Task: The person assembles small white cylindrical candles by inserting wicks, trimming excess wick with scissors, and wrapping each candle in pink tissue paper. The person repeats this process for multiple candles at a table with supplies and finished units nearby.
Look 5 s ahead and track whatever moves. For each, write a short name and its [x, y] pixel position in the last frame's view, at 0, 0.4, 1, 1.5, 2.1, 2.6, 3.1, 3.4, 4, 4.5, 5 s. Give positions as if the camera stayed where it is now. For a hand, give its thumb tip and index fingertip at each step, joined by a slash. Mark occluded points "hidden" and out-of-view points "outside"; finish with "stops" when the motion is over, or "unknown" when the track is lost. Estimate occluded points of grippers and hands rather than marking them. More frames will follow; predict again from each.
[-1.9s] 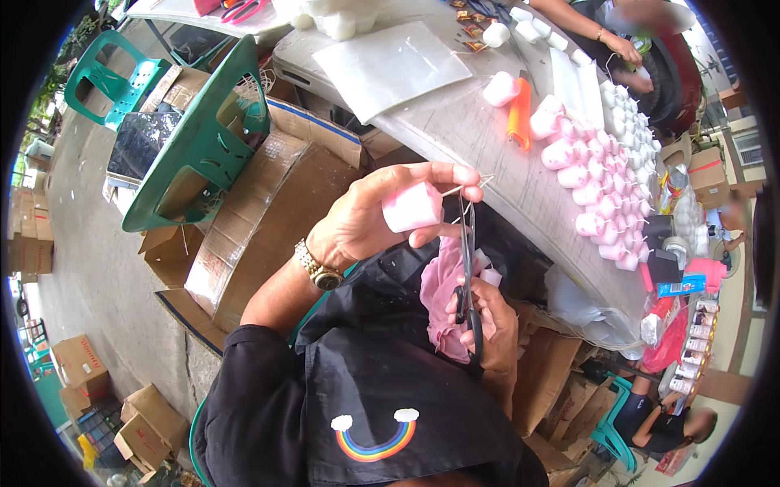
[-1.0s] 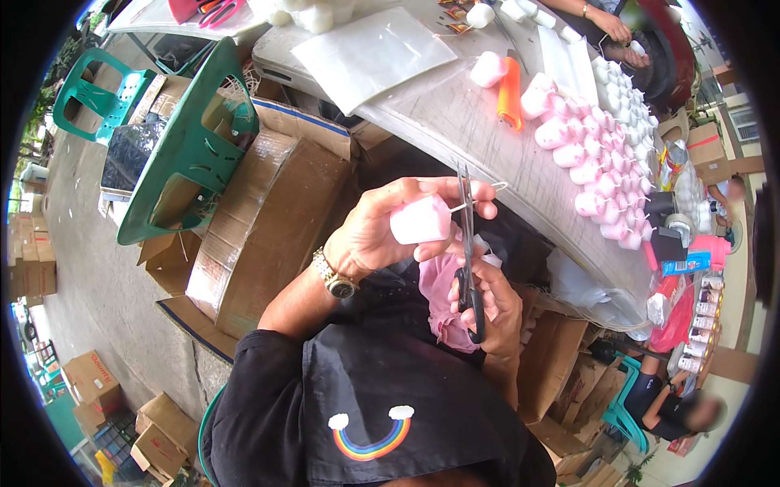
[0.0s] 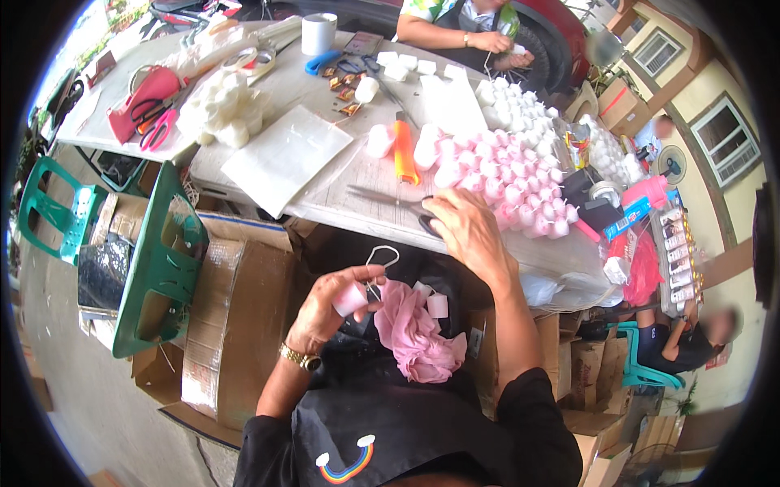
small pink candle: [350, 298] [350, 308] [377, 156] [403, 143] [425, 132] [413, 122] stops
small pink candle: [379, 141] [379, 141] [379, 141] [379, 141] [379, 141] [384, 138] [420, 230] [408, 250] [405, 273] [399, 280] [385, 290]
white wick string: [383, 251] [381, 266] [396, 271] [388, 271] [390, 271] [412, 294] [429, 300] [413, 291] [427, 277] [417, 278] [408, 280]
left hand: [337, 274]/[377, 271] [353, 284]/[380, 292] [384, 175]/[386, 132] [416, 105]/[414, 88] [429, 108]/[423, 99] [391, 154]/[383, 120] [429, 253]/[430, 208] [421, 273]/[413, 230] [411, 297]/[406, 257] [403, 304]/[405, 262] [393, 311]/[399, 275]
right hand: [436, 225]/[429, 205] [386, 307]/[373, 277] [422, 291]/[419, 286] [409, 302]/[408, 296] [409, 304]/[411, 299] [451, 285]/[444, 278] [461, 270]/[458, 259] [442, 267]/[439, 260] [437, 276]/[439, 273] [422, 283]/[427, 279] [415, 294]/[412, 287]

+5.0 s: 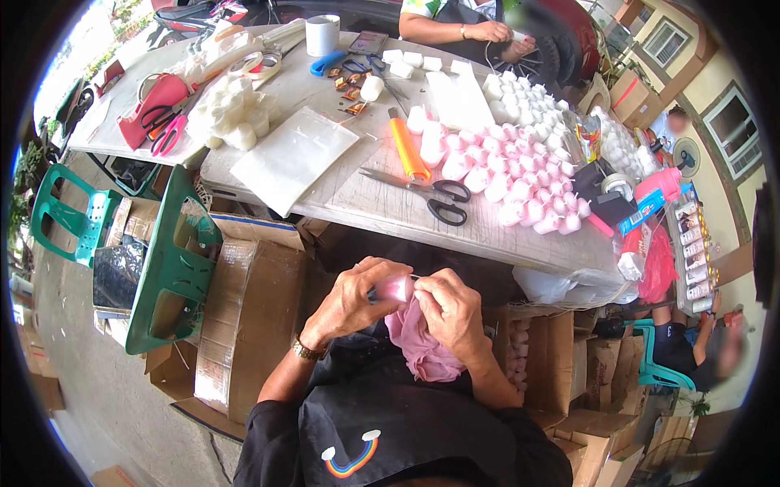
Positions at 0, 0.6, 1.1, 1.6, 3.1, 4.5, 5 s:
white wick string: [416, 276] [411, 274] [408, 273] [407, 289] [429, 291] [468, 322] [457, 299]
left hand: [400, 308]/[406, 271] [396, 304]/[398, 272] [397, 310]/[396, 277] [392, 314]/[390, 284] [411, 316]/[408, 285] [462, 326]/[472, 325] [448, 313]/[463, 298]
right hand: [423, 290]/[420, 284] [419, 300]/[409, 283] [419, 295]/[414, 289] [417, 301]/[418, 295] [419, 306]/[419, 279] [478, 321]/[484, 314] [460, 315]/[466, 313]

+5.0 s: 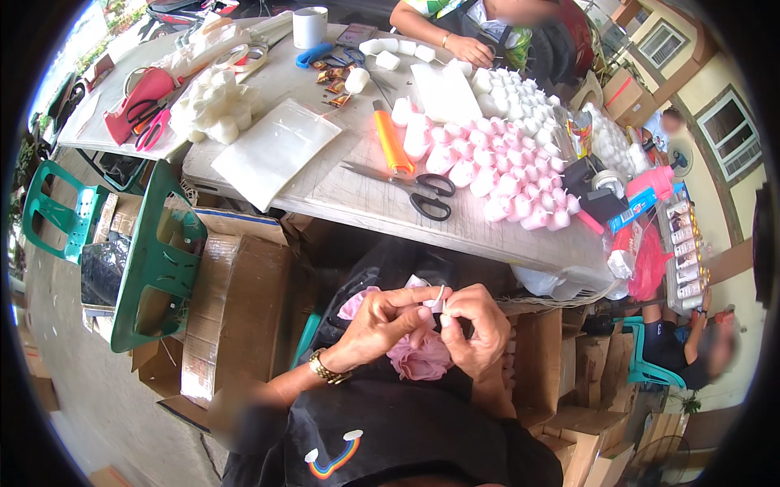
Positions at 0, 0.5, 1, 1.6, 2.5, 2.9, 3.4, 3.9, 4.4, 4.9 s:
white wick string: [440, 296] [445, 310] [433, 288] [433, 275] [432, 297] [434, 291] [438, 293] [432, 294] [431, 295] [421, 301]
left hand: [430, 311]/[446, 295] [443, 323]/[440, 312] [430, 296]/[431, 296] [421, 291]/[423, 282] [418, 298]/[428, 290] [417, 301]/[427, 289] [416, 297]/[422, 290] [415, 299]/[421, 293] [407, 300]/[412, 296] [370, 341]/[375, 303]
right hand: [443, 313]/[449, 311] [445, 309]/[450, 307] [441, 299]/[435, 288] [438, 284]/[437, 277] [439, 286]/[440, 281] [452, 280]/[454, 277] [435, 296]/[439, 278] [442, 294]/[440, 285] [447, 294]/[446, 288] [485, 278]/[484, 271]

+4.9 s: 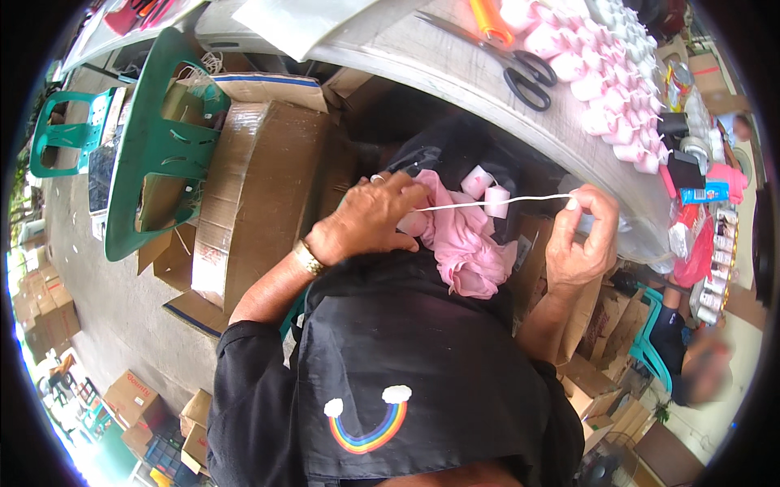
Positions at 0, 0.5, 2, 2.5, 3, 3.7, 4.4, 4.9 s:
small pink candle: hidden hidden [468, 142] [515, 216] [442, 174] [448, 171] [443, 157] [467, 188]
white wick string: [490, 202] [481, 184] [515, 110] [573, 200] [483, 146] [497, 139] [461, 97] [463, 59]
pink cloth: [466, 247] [466, 247] [598, 204] [551, 294] [497, 238] [548, 247] [503, 252] [527, 248]
left hand: [414, 237]/[429, 192] [407, 236]/[427, 216] [532, 164]/[525, 157] [553, 240]/[545, 223] [477, 181]/[469, 170] [501, 181]/[485, 170] [470, 113]/[469, 134] [538, 208]/[526, 160]
right hand: [575, 198]/[579, 191] [541, 150]/[546, 137] [624, 246]/[669, 203] [544, 258]/[539, 228] [537, 270]/[540, 241] [605, 326]/[591, 313] [493, 232]/[479, 227] [505, 232]/[481, 225]

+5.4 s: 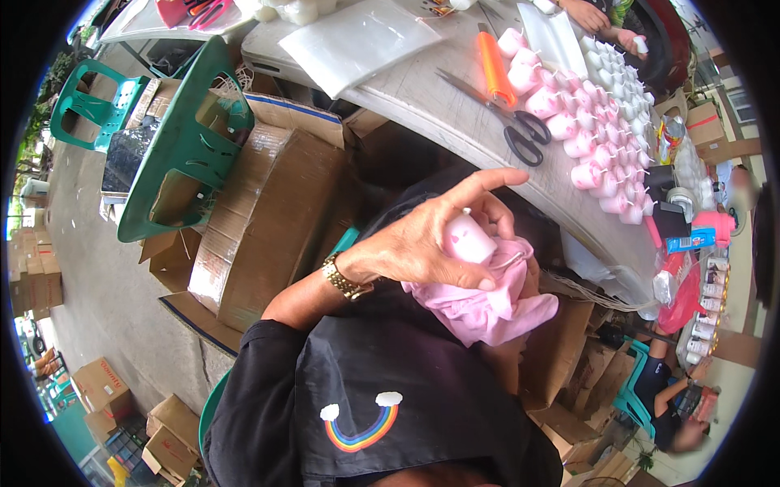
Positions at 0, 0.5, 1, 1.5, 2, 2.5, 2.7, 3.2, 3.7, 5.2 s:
small pink candle: [469, 240] [462, 123] [480, 257] [471, 209] [465, 216] [452, 237] [438, 257] [435, 280] [426, 247] [437, 233]
white wick string: [452, 168] [437, 207] [464, 215] [494, 223] [525, 232] [516, 238] [501, 269] [500, 259] [498, 249] [493, 237]
pink cloth: [487, 298] [477, 294] [493, 283] [489, 274] [503, 282] [501, 275] [494, 271] [486, 280] [497, 273] [479, 264]
left hand: [498, 295]/[523, 181] [503, 146]/[476, 112] [490, 292]/[506, 217] [494, 243]/[496, 197] [503, 253]/[500, 217] [481, 286]/[484, 252] [458, 309]/[467, 279] [437, 331]/[455, 310] [441, 294]/[454, 268] [439, 225]/[455, 231]
right hand: [504, 263]/[490, 244] [480, 258]/[479, 238] [477, 255]/[487, 232] [473, 255]/[489, 228] [479, 266]/[492, 235] [484, 278]/[512, 257] [478, 294]/[514, 289] [480, 330]/[488, 306] [501, 327]/[531, 298] [534, 261]/[528, 253]

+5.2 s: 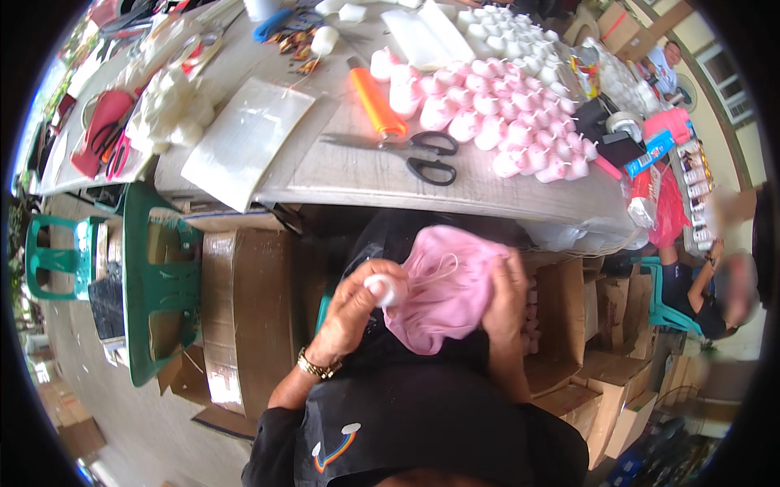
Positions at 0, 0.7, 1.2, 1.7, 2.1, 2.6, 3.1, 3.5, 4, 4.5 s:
black-handled scissors: [400, 149] [400, 149] [453, 181] [494, 211] [505, 229] [437, 208] [474, 215] [493, 218] [423, 227] [432, 292]
small pink candle: [384, 290] [398, 254] [402, 256] [413, 263] [412, 256] [407, 248] [410, 255] [414, 258] [412, 251] [368, 264]
white wick string: [436, 270] [375, 212] [408, 221] [434, 250] [434, 252] [424, 237] [430, 226] [435, 234] [413, 231] [397, 230]
pink cloth: [445, 286] [426, 320] stops
left hand: [379, 286]/[402, 277] [424, 268]/[407, 241] [426, 264]/[407, 253] [423, 276]/[413, 267] [420, 273]/[413, 263] [418, 256]/[405, 243] [427, 258]/[409, 249] [429, 254]/[414, 247] [427, 250]/[411, 241] [377, 271]/[379, 248]
right hand: [494, 264]/[485, 258] [411, 188]/[409, 135] [457, 204]/[449, 189] [462, 237]/[455, 209] [452, 244]/[441, 209] [447, 218]/[438, 204] [486, 235]/[485, 199] [491, 228]/[508, 189] [439, 238]/[444, 210] [437, 304]/[439, 287]

